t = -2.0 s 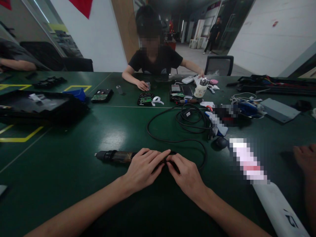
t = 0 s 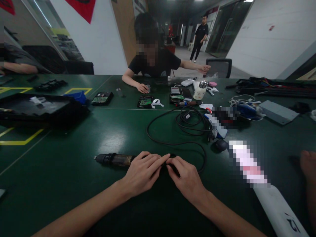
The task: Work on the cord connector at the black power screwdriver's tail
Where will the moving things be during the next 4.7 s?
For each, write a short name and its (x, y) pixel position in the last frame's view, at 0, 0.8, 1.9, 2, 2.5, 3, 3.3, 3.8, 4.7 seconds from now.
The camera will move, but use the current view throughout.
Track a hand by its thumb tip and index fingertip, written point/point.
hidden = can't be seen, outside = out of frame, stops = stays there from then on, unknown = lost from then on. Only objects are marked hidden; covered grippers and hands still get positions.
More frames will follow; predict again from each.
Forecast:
left hand: (161, 167)/(170, 154) (162, 165)/(169, 154) (162, 166)/(170, 154) (162, 166)/(171, 155) (162, 165)/(170, 157) (159, 165)/(164, 155) (160, 166)/(164, 160) (162, 166)/(168, 157) (161, 166)/(169, 155)

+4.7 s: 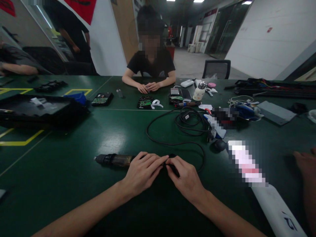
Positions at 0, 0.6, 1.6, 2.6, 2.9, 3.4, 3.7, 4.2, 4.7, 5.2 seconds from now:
left hand: (160, 166)/(169, 155) (161, 167)/(169, 157) (161, 167)/(170, 156) (161, 166)/(170, 154) (161, 165)/(170, 154) (162, 164)/(169, 152) (161, 164)/(169, 151) (161, 162)/(162, 160) stops

